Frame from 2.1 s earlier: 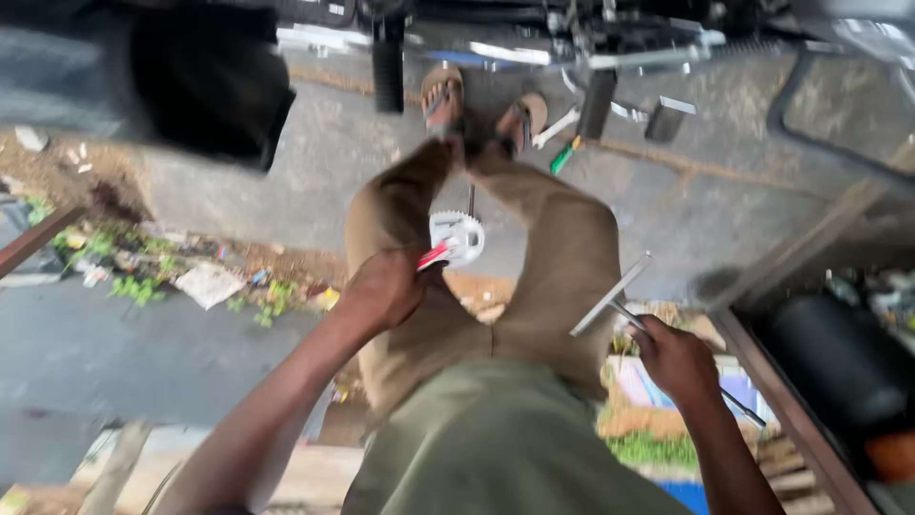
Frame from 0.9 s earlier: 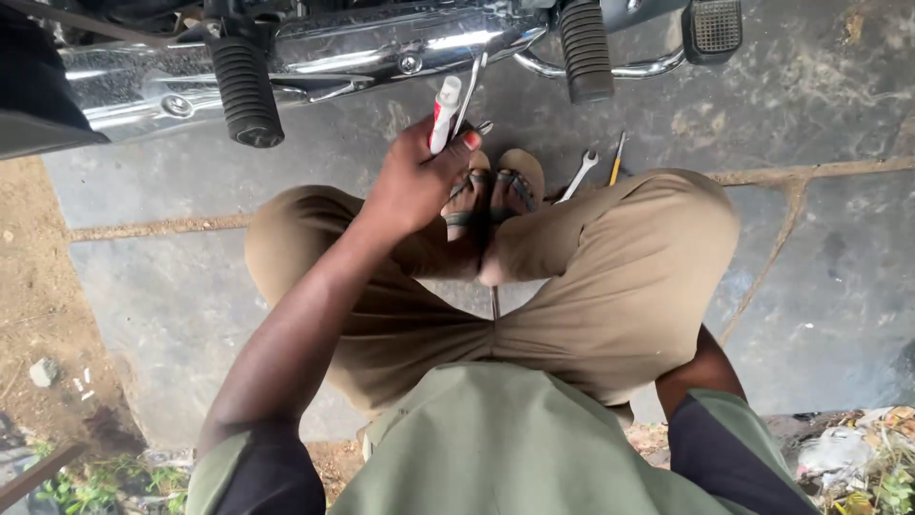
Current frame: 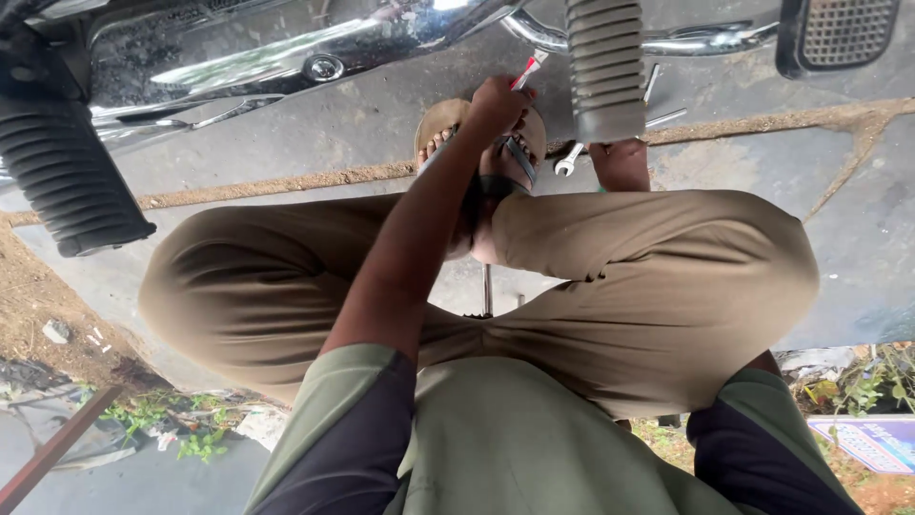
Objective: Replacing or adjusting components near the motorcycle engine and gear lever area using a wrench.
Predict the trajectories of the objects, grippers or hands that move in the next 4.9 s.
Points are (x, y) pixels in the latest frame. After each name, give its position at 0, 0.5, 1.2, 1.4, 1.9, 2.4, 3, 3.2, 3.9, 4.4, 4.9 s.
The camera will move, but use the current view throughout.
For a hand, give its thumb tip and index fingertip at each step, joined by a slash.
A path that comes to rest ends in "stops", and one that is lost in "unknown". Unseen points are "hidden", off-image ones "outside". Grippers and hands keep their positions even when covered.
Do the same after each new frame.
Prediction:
red and white tube: (528, 69) (511, 76) hidden hidden hidden (525, 176) stops
T-handle socket wrench: (650, 124) (610, 129) (618, 224) stops
silver open-end wrench: hidden hidden (651, 137) (660, 161) (739, 245) (454, 193) (383, 198) (418, 232) (330, 223) (358, 169) (426, 91)
left hand: (529, 87)/(523, 92) (526, 96)/(528, 100) (504, 151)/(500, 116) (484, 137)/(472, 127) (470, 194)/(445, 178) (312, 195)/(288, 143) (326, 166)/(318, 130) (370, 180)/(388, 157) (350, 179)/(329, 111) (307, 136)/(299, 122) outside
right hand: (589, 140)/(593, 133) (560, 134)/(559, 128) (630, 143)/(630, 148) (673, 163)/(660, 161) (743, 239)/(740, 230) (465, 253)/(464, 145) (390, 227)/(405, 202) (404, 253)/(407, 228) (333, 266)/(344, 224) (348, 223)/(333, 207) (408, 120)/(400, 113)

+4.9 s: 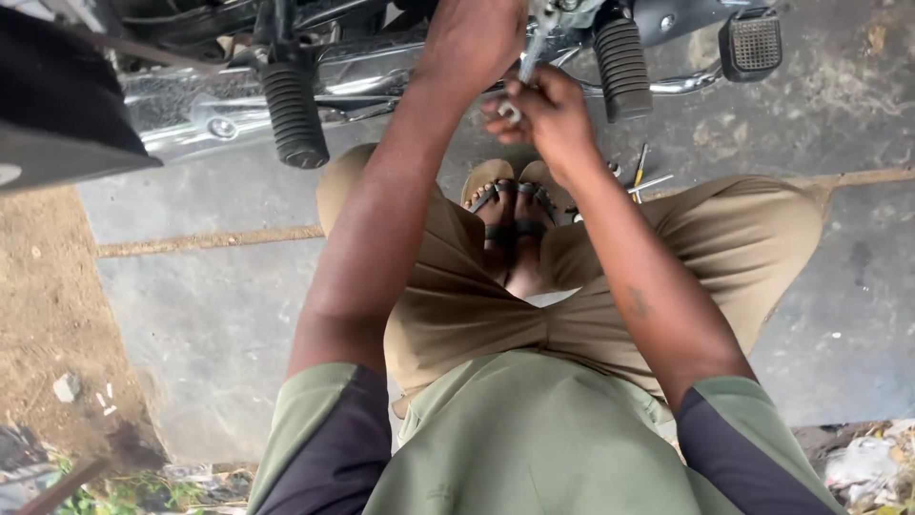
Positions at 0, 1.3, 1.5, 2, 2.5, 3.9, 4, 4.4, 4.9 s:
left hand: (516, 0)/(509, 6) (502, 24)/(503, 29) (500, 27)/(501, 29) (503, 24)/(506, 16) (517, 15)/(511, 17) (519, 8)/outside (519, 7)/outside (509, 22)/(513, 10) (507, 25)/(508, 3)
right hand: (513, 85)/(505, 84) (473, 62)/(454, 62) (479, 68)/(463, 78) (470, 71)/(466, 82) (479, 27)/(459, 33) (526, 29)/(499, 60) (523, 33)/(506, 65) (528, 35)/(504, 41) (515, 23)/(482, 26)

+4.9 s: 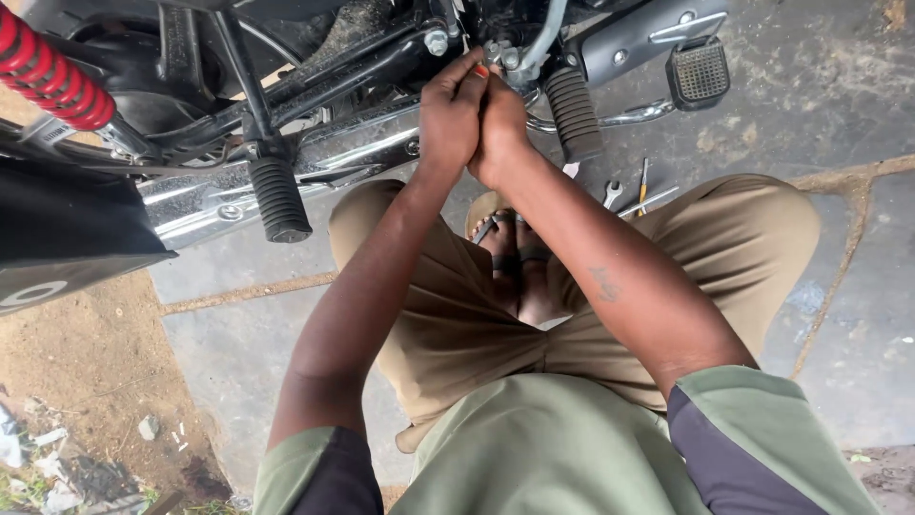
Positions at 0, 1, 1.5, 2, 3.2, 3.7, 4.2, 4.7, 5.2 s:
silver open-end wrench: hidden hidden hidden hidden (467, 50) (460, 63) (488, 80) (497, 101) (475, 99)
left hand: (482, 72)/(483, 52) (505, 64)/(497, 37) (493, 58)/(491, 49) (487, 67)/(482, 60) (409, 67)/(428, 27) (409, 58)/(417, 22) (409, 58)/(420, 21) (425, 53)/(435, 17) (428, 49)/(434, 20)
right hand: (491, 69)/(460, 75) (517, 55)/(510, 93) (530, 48)/(516, 87) (496, 69)/(499, 92) (430, 67)/(406, 71) (465, 63)/(421, 62) (490, 82)/(476, 115) (500, 112)/(485, 124) (464, 108)/(458, 116)

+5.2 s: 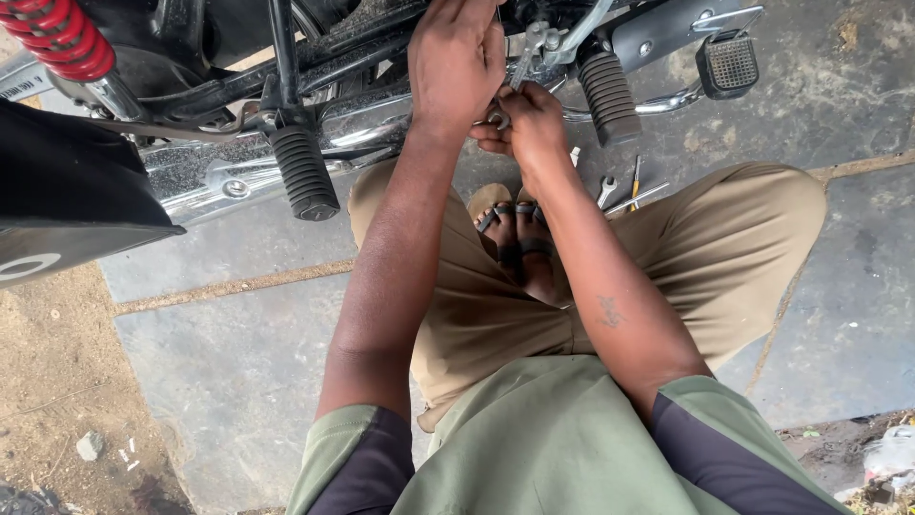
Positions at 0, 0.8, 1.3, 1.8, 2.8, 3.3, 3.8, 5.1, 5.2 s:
silver open-end wrench: (516, 79) (511, 51) (554, 54) (539, 37) (555, 55) (531, 79) (521, 48) (511, 36) (514, 34)
left hand: (486, 22)/outside (481, 20)/(489, 2) (471, 18)/outside (519, 48)/(540, 1) (479, 28)/outside (498, 22)/(501, 17) (481, 23)/(488, 4) (477, 9)/outside (479, 13)/(482, 0)
right hand: (506, 87)/(497, 96) (494, 76)/(471, 64) (551, 61)/(544, 82) (505, 73)/(488, 80) (564, 56)/(548, 70) (532, 95)/(515, 92) (506, 56)/(490, 57) (493, 41)/(485, 53) (489, 43)/(483, 57)

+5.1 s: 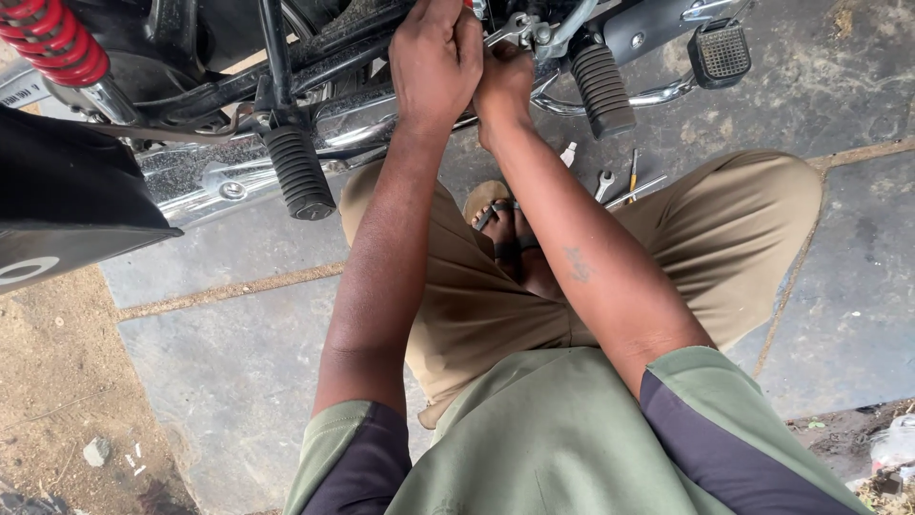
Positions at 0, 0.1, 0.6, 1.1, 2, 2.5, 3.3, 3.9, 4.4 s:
silver open-end wrench: (499, 36) (502, 33) (503, 30) (568, 26) (503, 36) (502, 33) (560, 75) (481, 194) (476, 227)
left hand: (462, 9)/outside (464, 12)/(467, 0) (466, 12)/outside (477, 32)/(479, 23) (470, 9)/(467, 6) (472, 15)/(468, 15) (502, 27)/(497, 18) (508, 28)/(492, 14) (498, 66)/(480, 60)
right hand: (481, 40)/(474, 53) (477, 43)/(471, 57) (487, 37)/(476, 43) (597, 12)/(591, 23) (481, 47)/(472, 56) (481, 41)/(473, 46) (570, 107)/(566, 78) (501, 208)/(494, 190) (499, 234)/(491, 224)

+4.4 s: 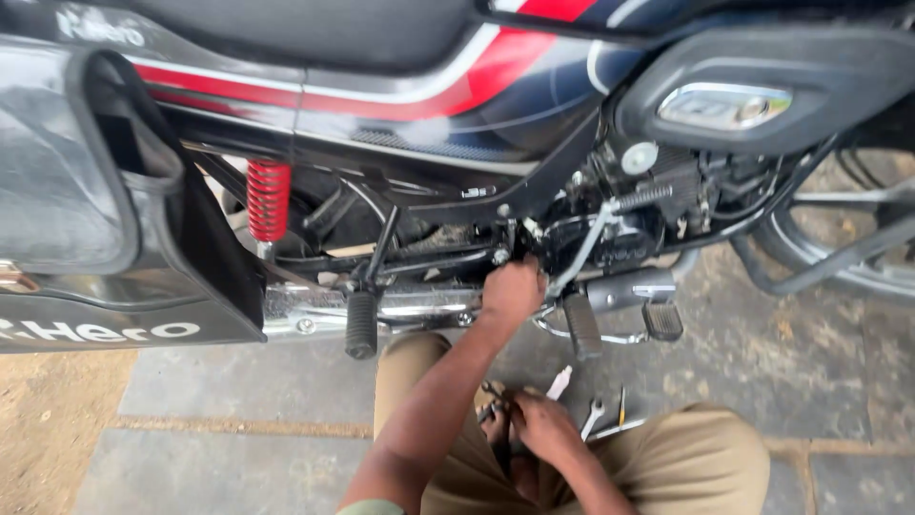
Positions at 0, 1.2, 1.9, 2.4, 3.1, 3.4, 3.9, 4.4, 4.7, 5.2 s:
silver open-end wrench: (497, 395) (495, 408) (546, 326) (550, 323) (554, 320) (556, 319) (581, 297) (581, 303) (581, 306) (582, 312)
left hand: (541, 278)/(530, 271) (533, 284)/(533, 281) (548, 274)/(539, 285) (555, 286)/(544, 286) (560, 289)/(546, 284) (569, 286)/(543, 295) (569, 275)/(549, 286) (571, 287)/(552, 268) (573, 286)/(550, 276) (574, 286)/(552, 290)
right hand: (516, 406)/(511, 396) (512, 417)/(507, 405) (547, 327)/(541, 317) (524, 309)/(519, 307) (533, 292)/(529, 290) (562, 304)/(554, 312) (579, 292)/(574, 297) (527, 294)/(518, 289) (543, 304)/(538, 304) (582, 305)/(577, 311)

